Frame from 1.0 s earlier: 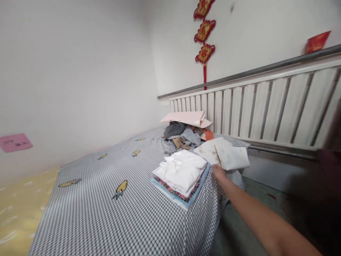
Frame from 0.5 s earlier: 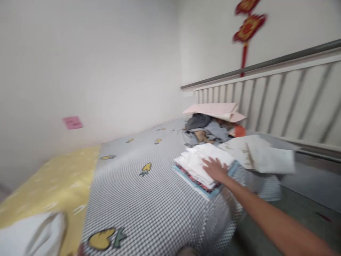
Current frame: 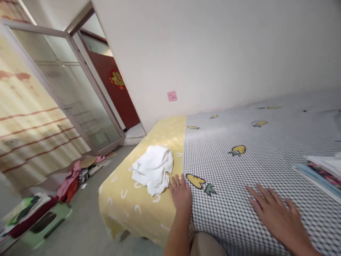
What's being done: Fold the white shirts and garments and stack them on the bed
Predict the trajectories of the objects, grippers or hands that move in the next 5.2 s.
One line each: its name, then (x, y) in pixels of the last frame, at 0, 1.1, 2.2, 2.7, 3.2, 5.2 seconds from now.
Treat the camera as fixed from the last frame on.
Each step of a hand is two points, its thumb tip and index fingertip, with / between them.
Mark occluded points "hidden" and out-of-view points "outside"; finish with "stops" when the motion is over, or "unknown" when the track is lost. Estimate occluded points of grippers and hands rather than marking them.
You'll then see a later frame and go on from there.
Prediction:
white short-sleeved shirt: (155, 167) (155, 167) (156, 168) (156, 167) (196, 184) (211, 204)
left hand: (185, 184)/(183, 174) (169, 180)/(170, 182) unknown

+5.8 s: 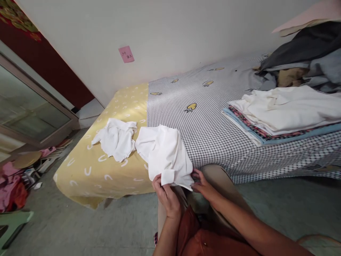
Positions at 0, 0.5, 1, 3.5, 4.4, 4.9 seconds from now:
white short-sleeved shirt: (166, 155) (174, 156) (175, 155) (179, 150) (185, 155) (189, 160)
left hand: (162, 180)/(165, 180) (205, 206)/(204, 193) (175, 177)/(187, 175) unknown
right hand: (190, 184)/(191, 169) (207, 167)/(207, 169) (211, 161)/(206, 170) (203, 127)/(202, 119) (217, 166)/(219, 163) (240, 165)/(238, 165)

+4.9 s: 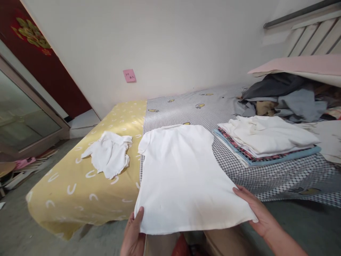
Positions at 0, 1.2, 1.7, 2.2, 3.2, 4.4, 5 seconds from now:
white short-sleeved shirt: (184, 179) (180, 163) (180, 160) (180, 165) (183, 165) (184, 162) (184, 168)
left hand: (146, 208)/(146, 204) (167, 166)/(167, 156) (167, 165)/(166, 155) (166, 165)/(166, 156) (168, 164)/(166, 156) (162, 153)/(160, 147) (160, 164)/(158, 156)
right hand: (232, 187)/(231, 187) (175, 158)/(172, 152) (191, 144)/(189, 139) (193, 148)/(191, 142) (171, 160)/(168, 154) stops

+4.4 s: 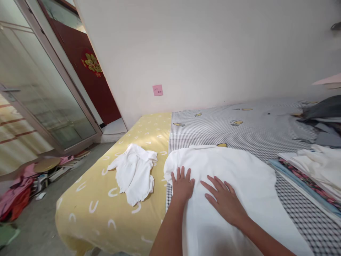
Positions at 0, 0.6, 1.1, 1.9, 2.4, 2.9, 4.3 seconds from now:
white short-sleeved shirt: (226, 199) (227, 211) (228, 218) (229, 212) (228, 207) (230, 204) (230, 195)
left hand: (193, 178)/(190, 169) (191, 194)/(188, 182) (188, 223)/(186, 203) (172, 181)/(171, 183) (176, 169)/(175, 174) (182, 164)/(179, 157) (193, 157)/(195, 152)

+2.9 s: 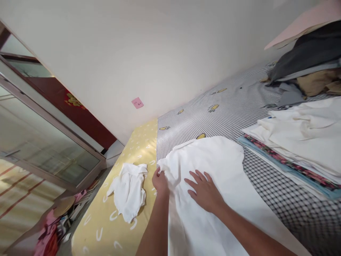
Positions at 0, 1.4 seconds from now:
white short-sleeved shirt: (213, 193) (211, 185)
left hand: (165, 171)/(162, 165) (174, 161)/(175, 156)

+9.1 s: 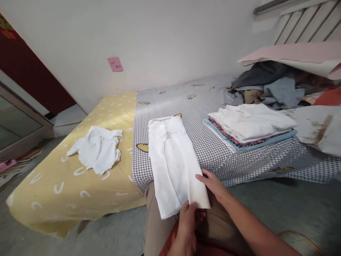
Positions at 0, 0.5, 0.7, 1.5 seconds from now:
left hand: (197, 199)/(195, 202) (197, 204)/(196, 208) stops
right hand: (195, 175)/(196, 176) (199, 183)/(199, 171) (202, 186)/(202, 170) (204, 181)/(192, 178)

